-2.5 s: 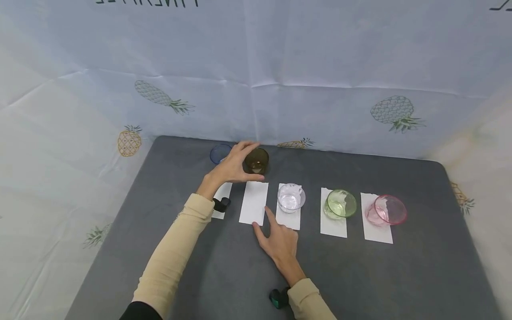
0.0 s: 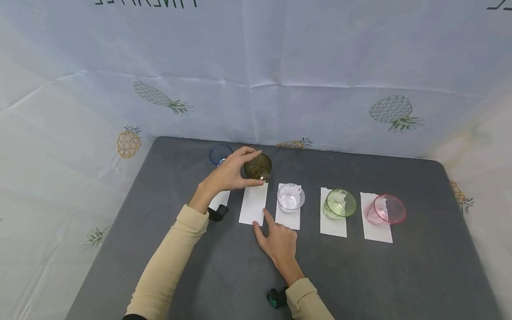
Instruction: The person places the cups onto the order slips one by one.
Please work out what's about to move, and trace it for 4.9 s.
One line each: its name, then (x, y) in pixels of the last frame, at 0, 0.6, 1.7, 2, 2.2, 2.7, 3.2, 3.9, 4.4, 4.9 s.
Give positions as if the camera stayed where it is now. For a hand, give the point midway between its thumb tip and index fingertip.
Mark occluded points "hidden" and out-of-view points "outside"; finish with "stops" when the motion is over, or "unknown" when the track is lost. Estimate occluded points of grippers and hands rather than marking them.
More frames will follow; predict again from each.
amber glass cup: (258, 168) (255, 182) (252, 192) stops
left hand: (262, 168) (259, 183) (255, 193) (257, 192) (257, 192) (257, 192) (255, 192) (255, 191) (233, 170) (220, 158)
right hand: (260, 219) (260, 219) (259, 219) (260, 219) (260, 219) (259, 220) (258, 222) (248, 223) (230, 215) (221, 210)

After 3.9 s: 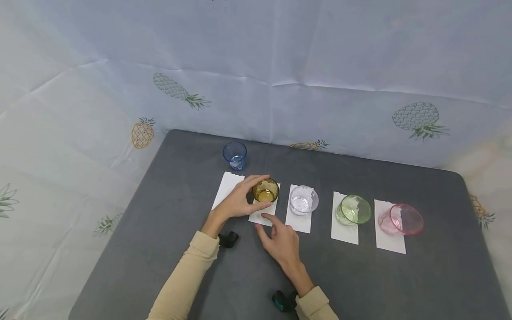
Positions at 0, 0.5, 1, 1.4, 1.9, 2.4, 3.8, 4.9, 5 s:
blue glass cup: (235, 156) (235, 156) (235, 156) (235, 156) (235, 156) (233, 156) (223, 170) (225, 184) (226, 184)
left hand: (269, 191) (248, 169) (235, 156) (235, 154) (235, 153) (234, 152) (222, 169) (224, 183) (225, 182)
right hand: (259, 223) (242, 214) (232, 208) stops

